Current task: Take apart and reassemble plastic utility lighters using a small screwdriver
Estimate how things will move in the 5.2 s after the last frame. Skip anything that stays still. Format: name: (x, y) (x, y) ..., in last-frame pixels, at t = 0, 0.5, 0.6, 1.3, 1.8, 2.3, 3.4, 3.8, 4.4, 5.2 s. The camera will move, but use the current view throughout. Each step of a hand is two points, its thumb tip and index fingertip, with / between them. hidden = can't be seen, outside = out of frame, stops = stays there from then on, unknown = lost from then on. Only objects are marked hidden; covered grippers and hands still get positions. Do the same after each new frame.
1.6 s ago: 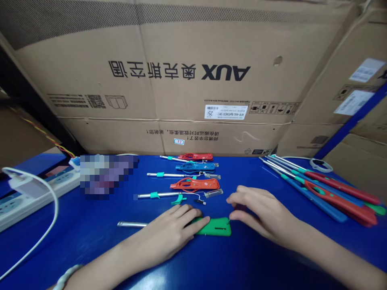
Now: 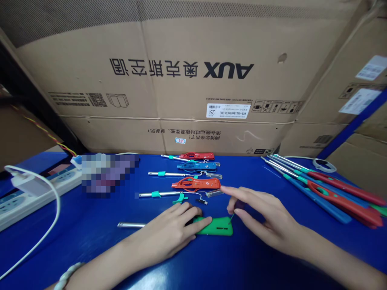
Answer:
small screwdriver: (235, 212) (235, 211) (236, 211) (236, 210) (236, 209) (234, 211) (233, 210) (234, 214) (235, 220) (236, 215)
right hand: (240, 210)/(222, 195) (238, 211)/(232, 210) (240, 212)/(229, 208) (238, 210)/(225, 201) (237, 209)/(237, 208) (240, 208)/(224, 197) (239, 210)/(227, 188) (234, 223)/(224, 216) (238, 225)/(224, 216) (232, 219)/(229, 217)

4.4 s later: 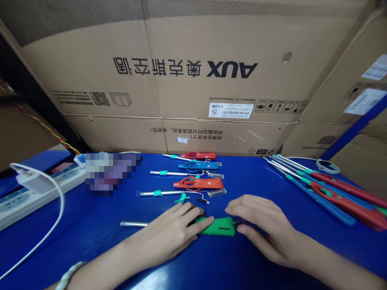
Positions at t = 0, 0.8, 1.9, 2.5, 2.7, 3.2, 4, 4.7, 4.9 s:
green utility lighter: (205, 230) (205, 230) (205, 229) (202, 225) (201, 226) (202, 228) (227, 172) (255, 170) (264, 174)
small screwdriver: (239, 221) (240, 215) (241, 212) (238, 185) (235, 182) (233, 186) (235, 191) stops
left hand: (196, 233)/(215, 221) (196, 233)/(215, 220) (195, 233)/(214, 220) (191, 238)/(213, 212) (191, 236)/(211, 215) (192, 233)/(210, 217) (191, 221)/(209, 205) (194, 224)/(211, 209) (195, 224)/(211, 210)
right hand: (242, 225)/(228, 216) (236, 219)/(233, 217) (236, 212)/(243, 213) (238, 184)/(239, 187) (239, 184)/(239, 186) (230, 191)/(234, 190) (239, 184)/(230, 167) (264, 175)/(254, 164) (272, 180)/(263, 168)

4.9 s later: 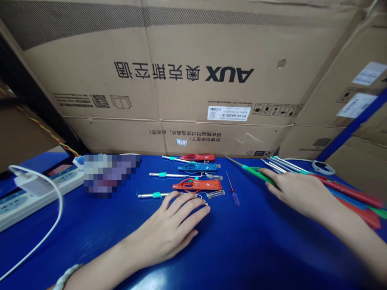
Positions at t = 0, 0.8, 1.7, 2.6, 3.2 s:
green utility lighter: (261, 176) hidden hidden (287, 195) (287, 195)
orange lighter casing half: (199, 184) (199, 184) (199, 184) (200, 185) (204, 208)
clear lighter fuel tank: (216, 193) (216, 193) (216, 193) (215, 194) (222, 220)
left hand: (194, 225)/(210, 211) (194, 225)/(207, 215) (182, 202)/(189, 191) (187, 201)/(193, 184) (191, 213)/(199, 207)

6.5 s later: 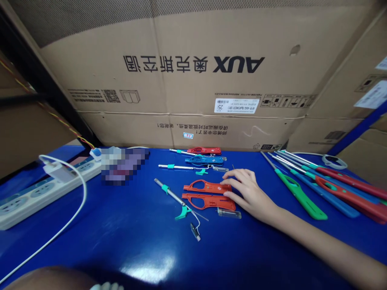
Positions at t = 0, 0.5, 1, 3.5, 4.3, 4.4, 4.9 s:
orange lighter casing half: (207, 188) (207, 188) (214, 186) (212, 187) (217, 189) stops

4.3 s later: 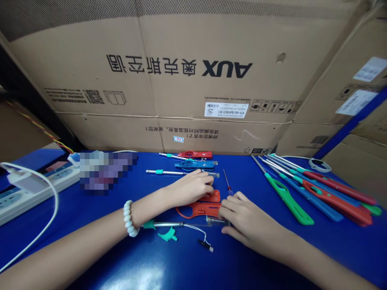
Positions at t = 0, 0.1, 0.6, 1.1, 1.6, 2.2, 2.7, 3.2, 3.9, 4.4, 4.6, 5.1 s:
orange lighter casing half: (207, 197) (207, 197) (206, 196) (195, 196) stops
clear lighter fuel tank: (216, 221) (216, 221) (218, 220) (219, 208) (224, 232) (232, 246) (222, 227) (215, 222) (214, 226) (214, 229) (214, 226) (226, 203)
left hand: (211, 194)/(210, 196) (210, 195)/(208, 197) (209, 190)/(209, 195) (201, 205)/(200, 205) (212, 223)/(204, 222) (215, 225)/(213, 243) (209, 220)/(201, 243) (203, 218)/(192, 235) (205, 223)/(193, 242) (204, 232)/(200, 248) (204, 226)/(192, 242) (195, 208)/(182, 210)
right hand: (223, 228)/(224, 224) (223, 226)/(223, 222) (224, 222)/(226, 225) (226, 211)/(219, 208) (210, 229)/(211, 229) (213, 234)/(213, 237) (212, 229)/(212, 228) (211, 226)/(210, 230) (213, 228)/(212, 236) (213, 230)/(214, 238) (212, 227)/(212, 235) (222, 203)/(222, 209)

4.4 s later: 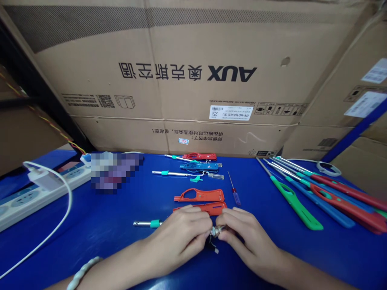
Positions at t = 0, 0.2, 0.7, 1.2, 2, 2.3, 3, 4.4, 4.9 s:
metal lighter nozzle tube with wires: (160, 224) (160, 224) (160, 224) (160, 224) (160, 224) (160, 224) (179, 228) (155, 224) (157, 224)
clear lighter fuel tank: (220, 230) (220, 227) (231, 204) (236, 198) (216, 225) (223, 213) (228, 203) (231, 206) (230, 207)
left hand: (210, 231)/(206, 248) (210, 225)/(198, 242) (201, 208)/(188, 210) (198, 204)/(180, 207) (191, 189)/(182, 193) (194, 197)/(187, 202) (191, 222)/(194, 223) (203, 225)/(206, 230) (207, 222)/(201, 229)
right hand: (219, 230)/(219, 239) (218, 228)/(218, 235) (228, 205)/(227, 210) (230, 198)/(229, 205) (216, 230)/(214, 233) (221, 217)/(218, 220) (227, 203)/(223, 208) (229, 206)/(225, 210) (228, 208)/(225, 212)

